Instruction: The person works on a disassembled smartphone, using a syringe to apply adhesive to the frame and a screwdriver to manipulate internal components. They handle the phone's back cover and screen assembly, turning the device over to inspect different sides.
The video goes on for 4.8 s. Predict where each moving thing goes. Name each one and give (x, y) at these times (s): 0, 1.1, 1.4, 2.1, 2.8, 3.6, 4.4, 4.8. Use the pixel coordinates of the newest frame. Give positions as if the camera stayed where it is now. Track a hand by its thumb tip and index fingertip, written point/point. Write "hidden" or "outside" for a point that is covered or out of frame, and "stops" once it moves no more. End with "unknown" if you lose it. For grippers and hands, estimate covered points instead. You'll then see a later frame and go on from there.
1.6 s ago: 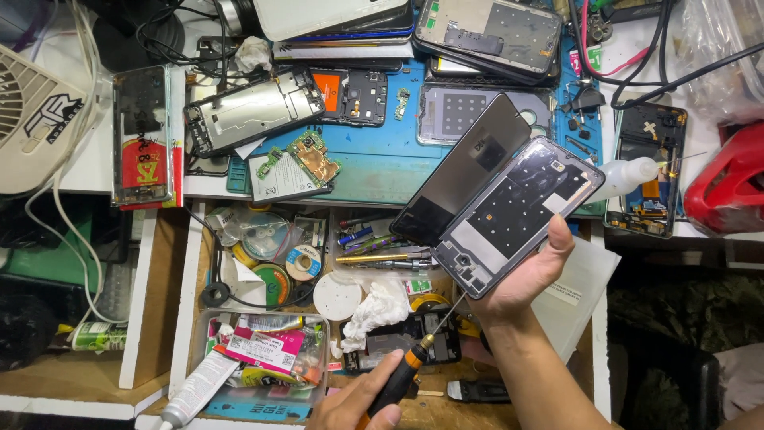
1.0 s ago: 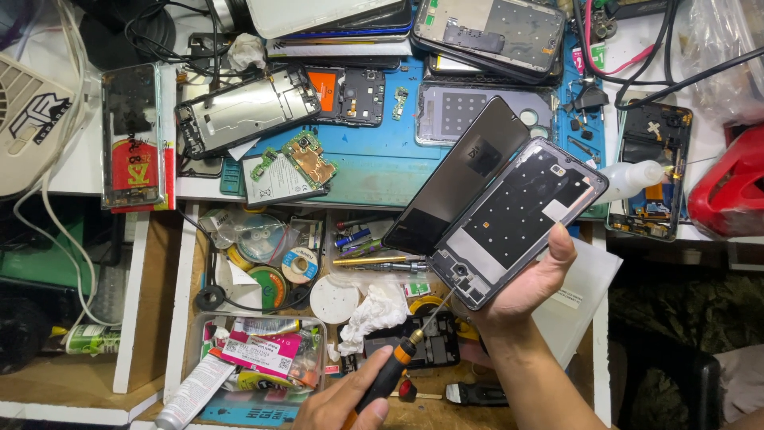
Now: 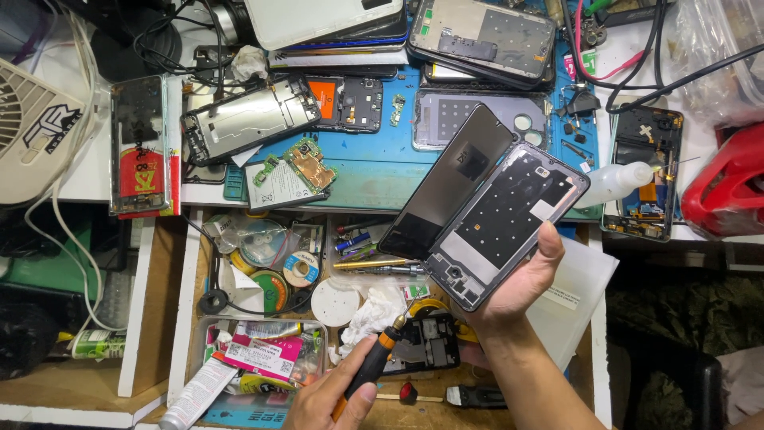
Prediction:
orange and black screwdriver: (378, 355) (370, 350) (375, 353) (391, 365) (399, 373) (383, 358) (368, 349) (368, 350)
left hand: (371, 382)/(369, 333) (364, 379)/(360, 330) (365, 384)/(363, 335) (374, 400)/(382, 350) (387, 406)/(392, 359) (373, 391)/(372, 341) (361, 380)/(358, 331) (360, 380)/(356, 332)

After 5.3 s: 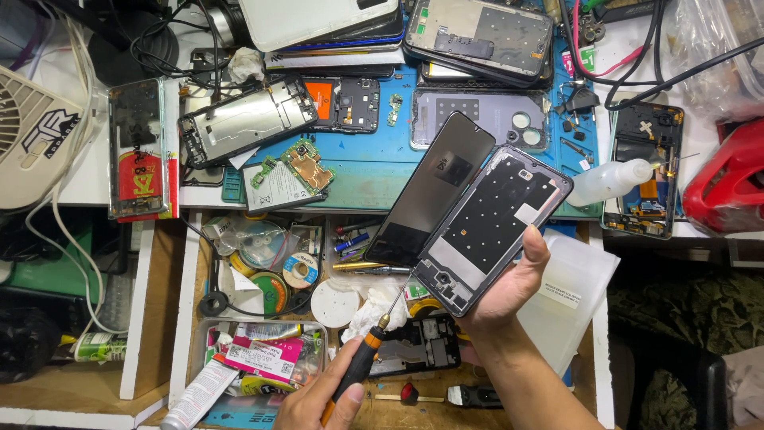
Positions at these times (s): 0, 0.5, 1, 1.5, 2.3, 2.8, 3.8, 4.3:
orange and black screwdriver: (365, 352) (375, 362) (385, 369) (399, 383) (408, 383) (390, 380) (372, 334) (370, 333)
left hand: (357, 382)/(354, 334) (367, 394)/(365, 344) (370, 401)/(377, 355) (384, 406)/(389, 365) (397, 407)/(401, 364) (378, 411)/(384, 363) (364, 369)/(367, 319) (362, 367)/(365, 316)
right hand: (530, 230)/(497, 190) (534, 229)/(499, 186) (536, 229)/(503, 187) (537, 228)/(502, 187) (555, 226)/(504, 176) (561, 225)/(498, 180) (547, 230)/(486, 182) (547, 230)/(482, 186)

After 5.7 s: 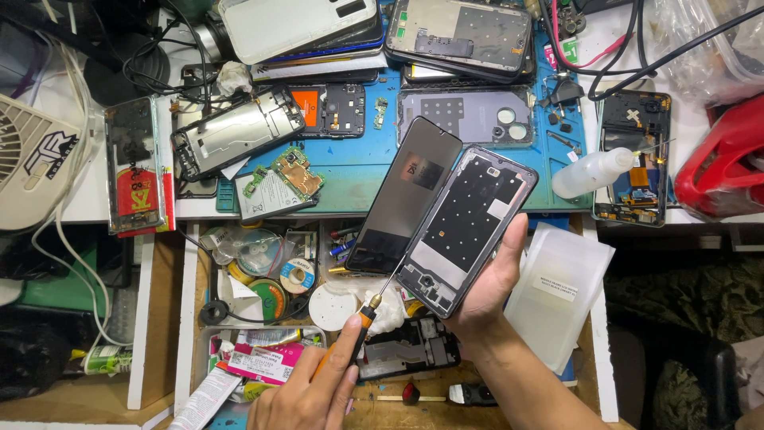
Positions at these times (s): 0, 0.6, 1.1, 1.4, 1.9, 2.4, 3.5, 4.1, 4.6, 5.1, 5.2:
orange and black screwdriver: (361, 330) (362, 324) (363, 321) (362, 324) (346, 330) (347, 327) (352, 324) (351, 321) (354, 318) stops
left hand: (351, 366)/(356, 316) (356, 360)/(359, 307) (359, 356)/(360, 302) (354, 361)/(357, 308) (330, 367)/(346, 317) (334, 364)/(347, 315) (333, 361)/(352, 313) (337, 357)/(349, 308) stops

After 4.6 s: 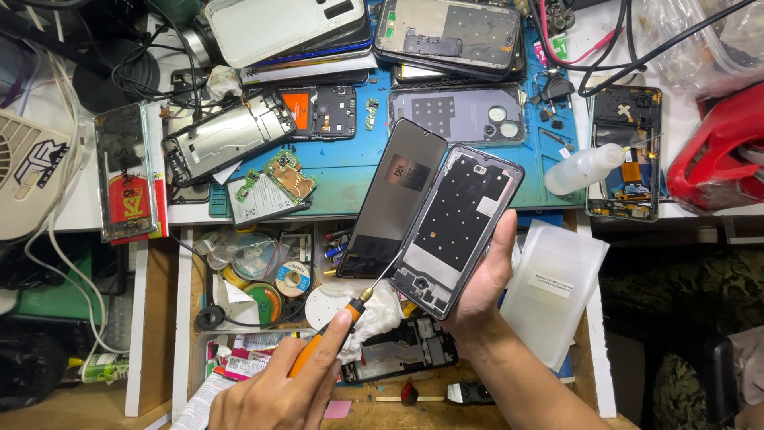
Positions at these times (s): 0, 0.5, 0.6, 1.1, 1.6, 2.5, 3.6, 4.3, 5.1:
orange and black screwdriver: (345, 320) (346, 319) (346, 318) (352, 305) (351, 308) (377, 278) (386, 266) (387, 266) (394, 247)
left hand: (329, 359)/(343, 309) (332, 359)/(345, 304) (334, 358)/(345, 303) (342, 347)/(352, 293) (340, 352)/(351, 297) (377, 322)/(376, 267) (389, 311)/(385, 256) (388, 312)/(384, 255) (396, 297)/(390, 241)
right hand: (515, 216)/(452, 179) (513, 218)/(448, 179) (514, 218)/(449, 179) (510, 217)/(443, 177) (511, 218)/(447, 179) (508, 219)/(446, 186) (505, 220)/(437, 192) (503, 220)/(436, 191) (500, 222)/(426, 201)

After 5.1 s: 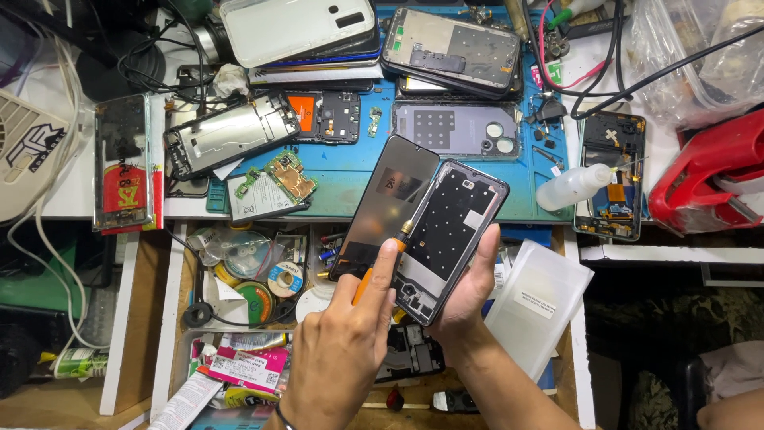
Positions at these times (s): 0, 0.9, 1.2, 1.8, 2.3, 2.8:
opened smartphone frame with attached screen: (430, 235) (434, 234) (432, 235) (432, 236) (434, 234) (416, 246)
orange and black screwdriver: (395, 251) (402, 237) (402, 236) (401, 240) (358, 309) (286, 245)
left hand: (394, 299)/(391, 244) (404, 287)/(400, 228) (403, 288)/(398, 227) (400, 289)/(397, 231) (385, 346)/(347, 267) (337, 247)/(318, 276)
right hand: (498, 231)/(428, 208) (499, 229)/(428, 207) (499, 228)/(429, 203) (497, 228)/(426, 206) (507, 220)/(429, 191) (483, 209)/(403, 198)

